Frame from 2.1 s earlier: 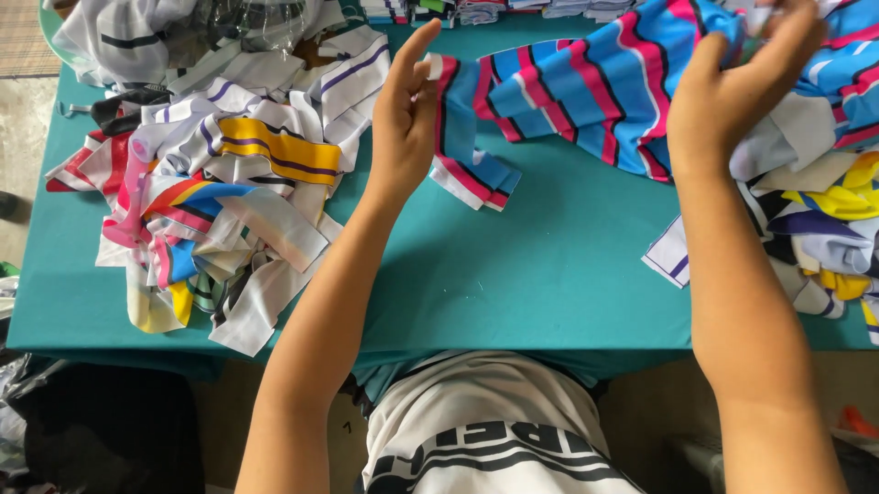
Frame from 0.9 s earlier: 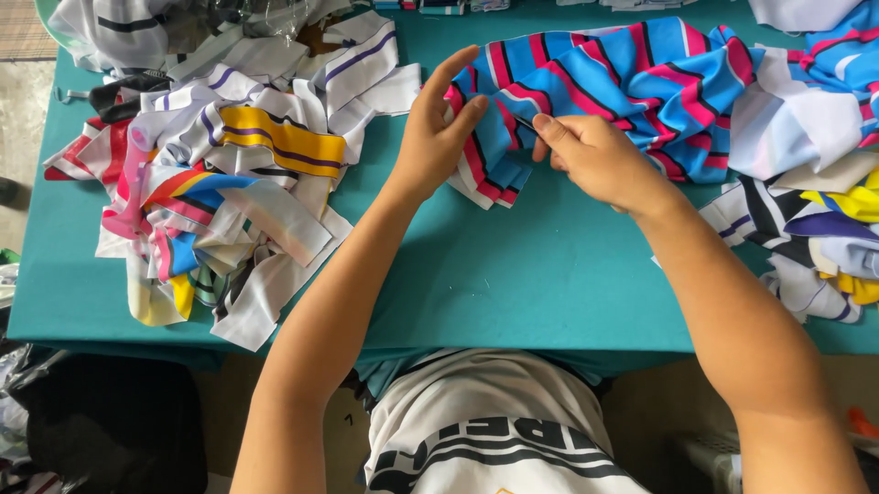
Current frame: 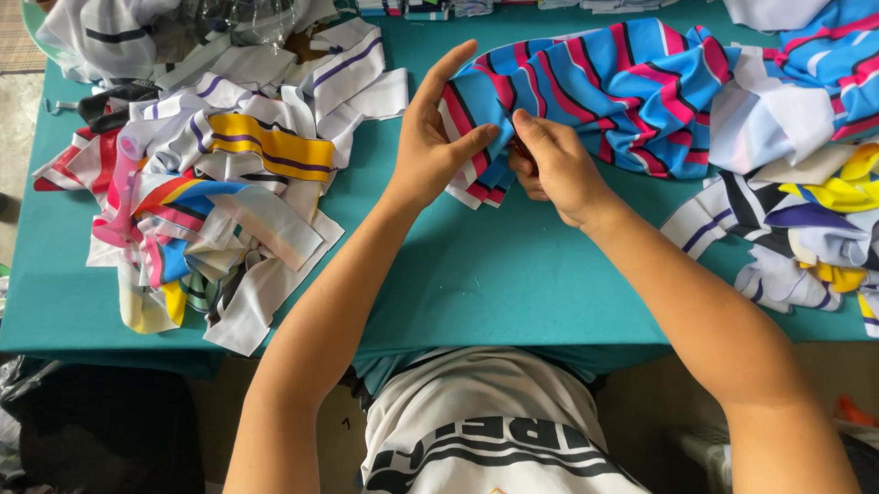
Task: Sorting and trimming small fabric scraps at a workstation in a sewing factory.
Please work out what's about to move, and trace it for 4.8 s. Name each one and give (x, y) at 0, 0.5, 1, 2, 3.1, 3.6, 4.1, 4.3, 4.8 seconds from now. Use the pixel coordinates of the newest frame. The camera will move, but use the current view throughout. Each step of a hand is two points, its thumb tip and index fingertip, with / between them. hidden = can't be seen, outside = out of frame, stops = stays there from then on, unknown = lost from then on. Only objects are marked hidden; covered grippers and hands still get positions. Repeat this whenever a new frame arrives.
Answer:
left hand: (496, 124)/(470, 48) (503, 125)/(480, 54) (493, 124)/(466, 54) (491, 125)/(459, 50) (494, 128)/(458, 46) (497, 130)/(462, 47) (502, 138)/(472, 51) stops

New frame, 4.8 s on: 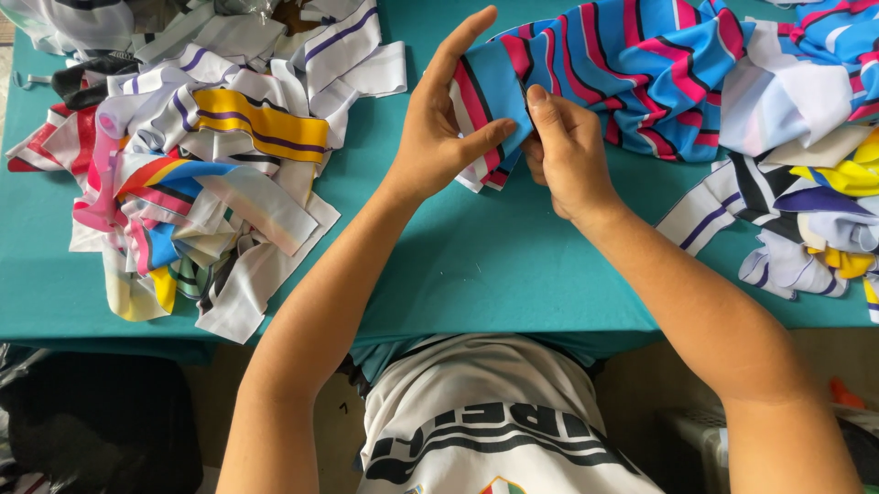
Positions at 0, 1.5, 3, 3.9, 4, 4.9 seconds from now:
blue and pink striped fabric: (621, 71) (627, 72) (631, 76) (635, 76) (635, 76) (602, 65)
bunch of cut blue and pink strips: (488, 154) (495, 132) (504, 137) (504, 137) (504, 136) (460, 137)
left hand: (513, 118)/(483, 21) (524, 129)/(500, 29) (516, 157)/(526, 42) (514, 164)/(530, 46) (514, 162)/(528, 44) (432, 62)/(443, 6)
right hand: (533, 92)/(542, 141) (539, 87)/(551, 136) (548, 82)/(542, 136) (543, 85)/(545, 136) (542, 86)/(550, 136) (715, 9)/(705, 26)

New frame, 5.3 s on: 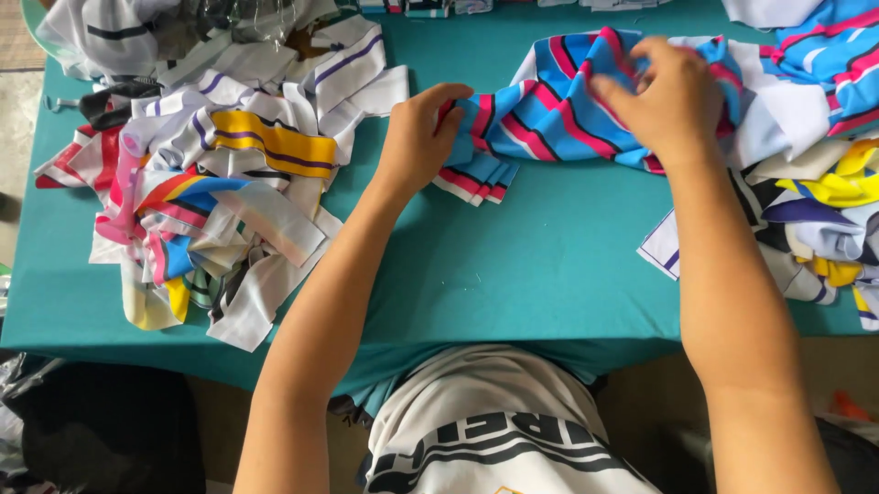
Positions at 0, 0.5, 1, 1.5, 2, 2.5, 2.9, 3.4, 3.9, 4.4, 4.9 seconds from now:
blue and pink striped fabric: (597, 99) (597, 94) (606, 95) (614, 95) (617, 91) (613, 91) (618, 92) stops
bunch of cut blue and pink strips: (474, 162) (471, 159) (474, 163) (482, 169) (485, 166) (484, 167) (485, 167) (486, 168) (488, 168) (490, 165) (491, 159)
small thread snips: hidden (641, 47) (516, 121) (523, 136) hidden hidden hidden hidden hidden hidden hidden
left hand: (459, 107)/(473, 91) (449, 82)/(466, 51) (471, 105)/(469, 48) (497, 123)/(491, 57) (500, 118)/(489, 50) (499, 117)/(484, 47) (501, 119)/(487, 49) (503, 121)/(488, 49) (506, 124)/(493, 51) (510, 128)/(498, 55) (515, 133)/(505, 57)
right hand: (594, 79)/(631, 60) (628, 44)/(609, 52) (536, 111)/(523, 166) (529, 104)/(519, 160) (527, 108)/(526, 159) (526, 108)/(528, 160) (527, 108)/(529, 159) (525, 110)/(532, 159) (528, 108)/(533, 157) (533, 107)/(536, 159) (534, 104)/(544, 158)

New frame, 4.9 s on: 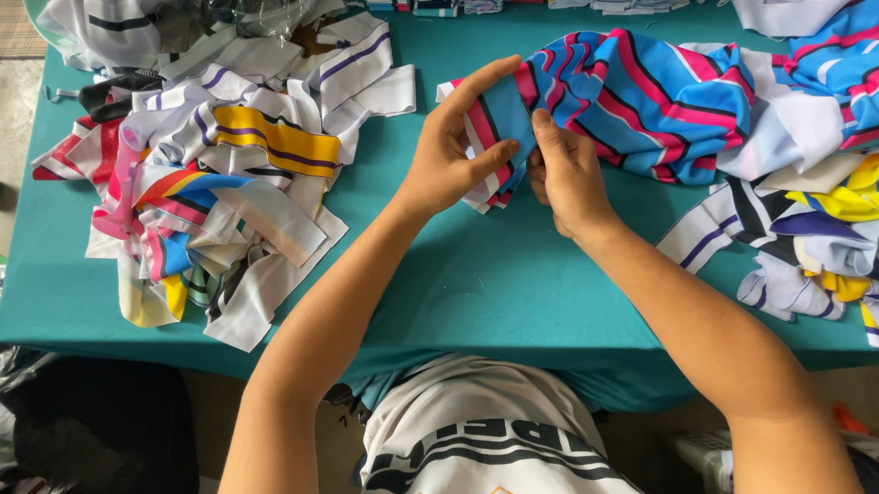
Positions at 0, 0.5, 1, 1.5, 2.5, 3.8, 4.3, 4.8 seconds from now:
blue and pink striped fabric: (632, 103) (636, 104) (639, 104) (641, 104) (644, 104) (627, 85) (635, 88) (624, 98)
bunch of cut blue and pink strips: (496, 167) (499, 162) (502, 158) (505, 155) (510, 150) (475, 159) stops
small thread snips: hidden hidden hidden hidden hidden hidden (571, 115) (614, 88)
left hand: (521, 141)/(512, 65) (524, 147)/(518, 67) (526, 151)/(519, 68) (528, 159)/(524, 69) (534, 169)/(530, 72) (462, 91)/(467, 80) (465, 105)/(475, 80) (461, 84)/(479, 70)
right hand: (540, 112)/(549, 166) (543, 113)/(558, 165) (543, 112)/(557, 165) (546, 109)/(559, 164) (550, 106)/(567, 164) (566, 120)/(583, 93) (570, 122)/(562, 100) (600, 78)/(604, 60)

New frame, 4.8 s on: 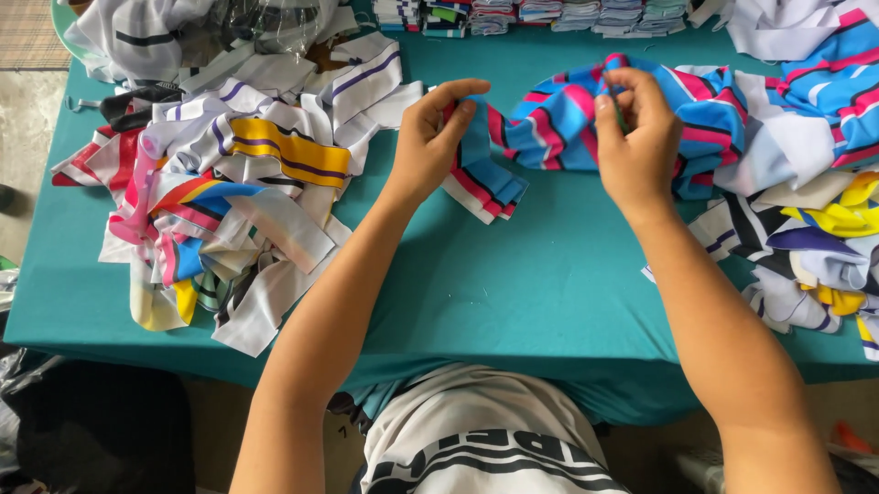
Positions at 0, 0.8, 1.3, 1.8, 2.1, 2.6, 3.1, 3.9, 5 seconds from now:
bunch of cut blue and pink strips: (483, 173) (490, 183) (494, 184) (496, 180) (501, 175) (505, 171) (505, 168) (506, 167) (511, 156)
small thread snips: (615, 107) (526, 154) (529, 156) (529, 155) hidden hidden hidden hidden (544, 157)
left hand: (469, 101)/(487, 88) (510, 137)/(505, 88) (523, 149)/(522, 96) (519, 142)/(507, 84) (519, 140)/(511, 81) (524, 151)/(517, 86) (524, 149)/(512, 84) (526, 151)/(513, 83) (531, 161)/(523, 90)
right hand: (602, 98)/(606, 81) (533, 134)/(530, 181) (540, 134)/(522, 174) (532, 138)/(523, 160) (537, 133)/(531, 158) (539, 132)/(546, 167) (538, 132)/(542, 165) (540, 129)/(548, 166) (546, 125)/(555, 162)

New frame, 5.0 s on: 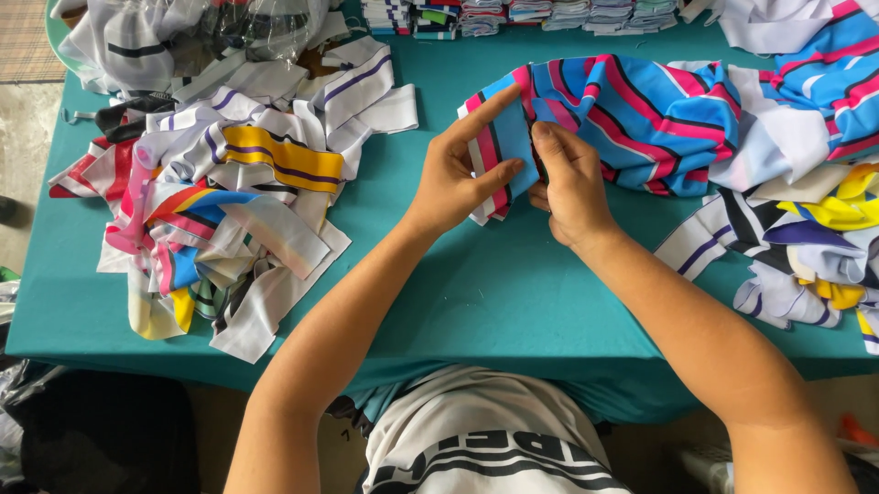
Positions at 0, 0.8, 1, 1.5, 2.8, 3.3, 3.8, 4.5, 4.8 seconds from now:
small thread snips: (537, 158) (540, 155) (540, 156) (542, 155) (552, 144) (555, 141) (574, 129) (577, 116) (576, 123)
left hand: (522, 162)/(513, 91) (525, 166)/(518, 92) (528, 168)/(521, 91) (528, 173)/(526, 92) (529, 188)/(534, 98) (523, 190)/(538, 102) (519, 170)/(525, 93) (534, 178)/(526, 139) (515, 151)/(495, 169)
right hand: (538, 126)/(548, 162) (542, 123)/(544, 157) (545, 122)/(542, 153) (547, 121)/(542, 150) (557, 115)/(547, 152) (557, 109)/(546, 149) (584, 95)/(555, 116) (537, 127)/(546, 112) (524, 130)/(540, 106)

